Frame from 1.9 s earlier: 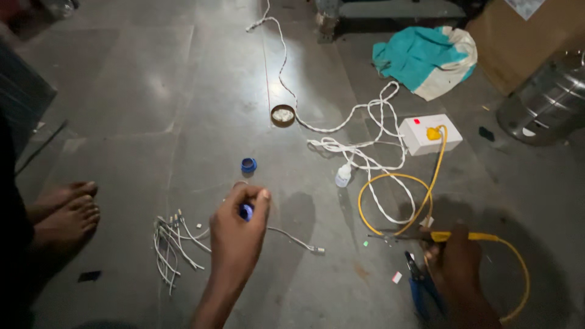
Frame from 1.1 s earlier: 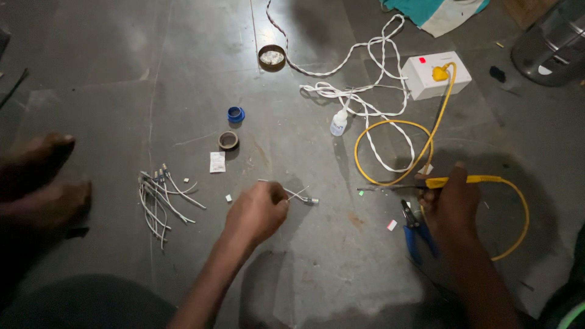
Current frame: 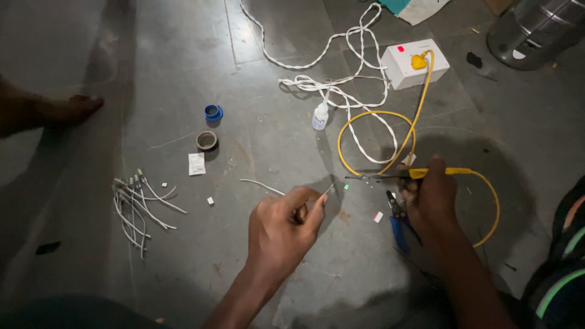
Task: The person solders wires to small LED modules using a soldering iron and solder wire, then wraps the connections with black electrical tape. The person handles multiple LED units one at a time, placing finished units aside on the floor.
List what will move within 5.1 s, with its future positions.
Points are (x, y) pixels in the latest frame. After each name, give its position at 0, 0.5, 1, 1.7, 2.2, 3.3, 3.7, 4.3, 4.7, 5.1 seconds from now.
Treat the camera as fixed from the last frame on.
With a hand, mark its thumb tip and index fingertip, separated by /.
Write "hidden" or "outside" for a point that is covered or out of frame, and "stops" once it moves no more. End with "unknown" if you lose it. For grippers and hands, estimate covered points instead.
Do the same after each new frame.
yellow soldering iron: (420, 173) (417, 174) (414, 173) (415, 173) (415, 173) (413, 184) stops
small blue solder wire spool: (300, 214) (296, 216) (293, 213) (294, 214) (294, 214) (292, 230) (289, 232) stops
left hand: (323, 201)/(315, 204) (319, 202)/(311, 206) (316, 201)/(308, 204) (317, 200)/(309, 204) (317, 200)/(309, 202) (316, 216)/(308, 218) (314, 220)/(305, 222) stops
right hand: (434, 158)/(418, 162) (431, 160)/(418, 166) (429, 160)/(415, 165) (428, 159)/(413, 165) (429, 159)/(414, 165) (427, 170)/(412, 174) stops

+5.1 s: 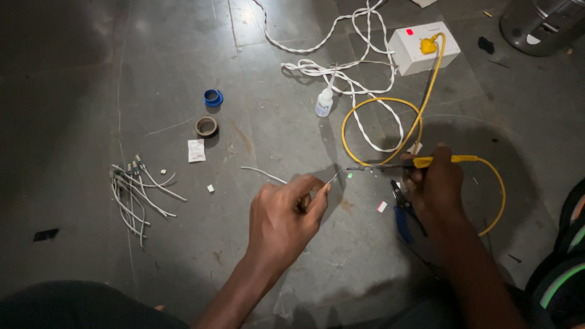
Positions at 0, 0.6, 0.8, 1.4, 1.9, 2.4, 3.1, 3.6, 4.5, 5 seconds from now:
yellow soldering iron: (423, 162) (422, 162) (422, 164) (422, 165) (422, 165) (421, 164) (419, 164) (420, 167) (445, 158) (445, 154)
small blue solder wire spool: (303, 203) (302, 204) (301, 205) (303, 206) (302, 206) (302, 205) (301, 206) (301, 208) (295, 162) (293, 143)
left hand: (326, 191)/(319, 191) (326, 192)/(318, 193) (324, 194)/(317, 194) (325, 193)/(318, 196) (324, 194)/(317, 196) (323, 194)/(317, 195) (322, 193)/(316, 194) (324, 197)/(317, 200) (316, 140)/(311, 121) (314, 183)/(313, 166)
right hand: (438, 147)/(424, 152) (437, 148)/(425, 155) (437, 150)/(421, 156) (437, 149)/(421, 157) (437, 150)/(423, 155) (435, 149)/(419, 155) (434, 149)/(418, 155) (434, 151)/(418, 159) (463, 144)/(447, 146) (462, 141)/(444, 144)

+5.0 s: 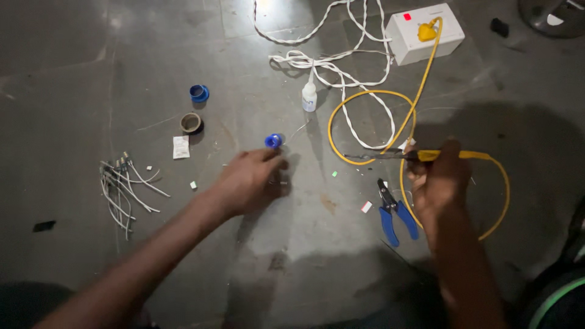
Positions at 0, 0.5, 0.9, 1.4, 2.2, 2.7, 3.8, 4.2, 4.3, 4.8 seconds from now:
yellow soldering iron: (429, 155) (424, 156) (416, 155) (377, 169) (345, 182) (322, 190) (295, 220) stops
LED module with white wire: (199, 188) (199, 188) (259, 177) (232, 170) (241, 183) (235, 187) (224, 200) stops
left hand: (279, 187)/(279, 168) (260, 183)/(265, 172) (265, 188)/(267, 182) (254, 186)/(255, 185) (258, 198)/(259, 194) (253, 199)/(256, 195) (246, 195)/(247, 193) stops
right hand: (448, 140)/(429, 143) (436, 142)/(425, 149) (441, 136)/(420, 140) (409, 137)/(394, 148) (370, 150)/(369, 159) (337, 164)/(348, 173) (292, 203)/(315, 209) (292, 199)/(311, 203) (292, 199)/(311, 201) (291, 197)/(306, 200)

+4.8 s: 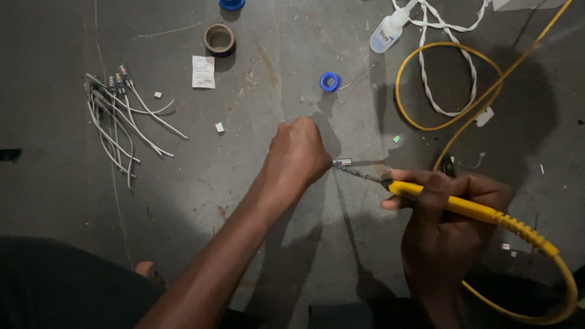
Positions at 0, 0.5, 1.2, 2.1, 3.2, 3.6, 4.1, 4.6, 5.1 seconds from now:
yellow soldering iron: (431, 196) (433, 197) (446, 194) (417, 152) (411, 151) (420, 152) (515, 179) (446, 189) (435, 189)
LED module with white wire: (342, 163) (342, 161) (340, 161) (343, 164) (349, 168) stops
left hand: (314, 151)/(309, 145) (312, 148)/(311, 146) (314, 140)/(311, 139) (325, 159)/(325, 151) (336, 161)/(325, 153) (333, 161)/(326, 153) (327, 154)/(320, 151) (324, 152)/(322, 151) (329, 160)/(325, 156)
right hand: (437, 172)/(451, 178) (432, 178)/(456, 183) (459, 176)/(481, 185) (367, 182)/(365, 158) (362, 180)/(360, 164) (380, 180)/(380, 151) (574, 148)/(546, 153) (495, 156)/(450, 181) (485, 152)/(439, 180)

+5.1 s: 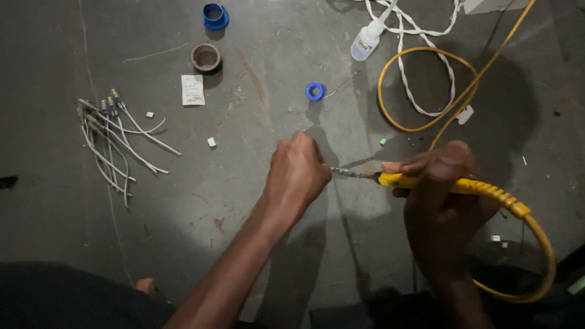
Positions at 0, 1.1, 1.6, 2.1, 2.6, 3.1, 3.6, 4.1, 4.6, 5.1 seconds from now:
yellow soldering iron: (411, 182) (390, 179) (400, 179) (410, 177) (471, 132) (476, 74) (460, 76) (461, 77) (456, 76) (454, 75)
right hand: (450, 145)/(415, 173) (389, 150)/(390, 168) (411, 157)/(400, 174) (429, 150)/(414, 171) (547, 103)/(482, 122) (541, 43)/(494, 67) (519, 47)/(472, 67) (519, 49)/(472, 69) (513, 46)/(467, 70) (510, 46)/(465, 68)

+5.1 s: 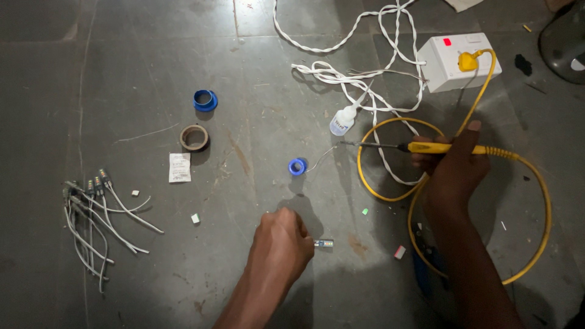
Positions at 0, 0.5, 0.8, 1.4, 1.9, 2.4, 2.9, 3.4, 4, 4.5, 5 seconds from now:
yellow soldering iron: (430, 147) (428, 149) (426, 149) (425, 150) (422, 150) (434, 155) (469, 242) (420, 276) (391, 268) (385, 269) (378, 286)
right hand: (477, 124)/(439, 140) (476, 124)/(441, 142) (472, 126)/(439, 143) (470, 128)/(434, 143) (466, 128)/(435, 144) (483, 135)/(437, 147) (489, 229)/(488, 231) (421, 252)/(438, 259) (387, 246)/(400, 253) (381, 244)/(395, 252) (363, 267)/(379, 260)

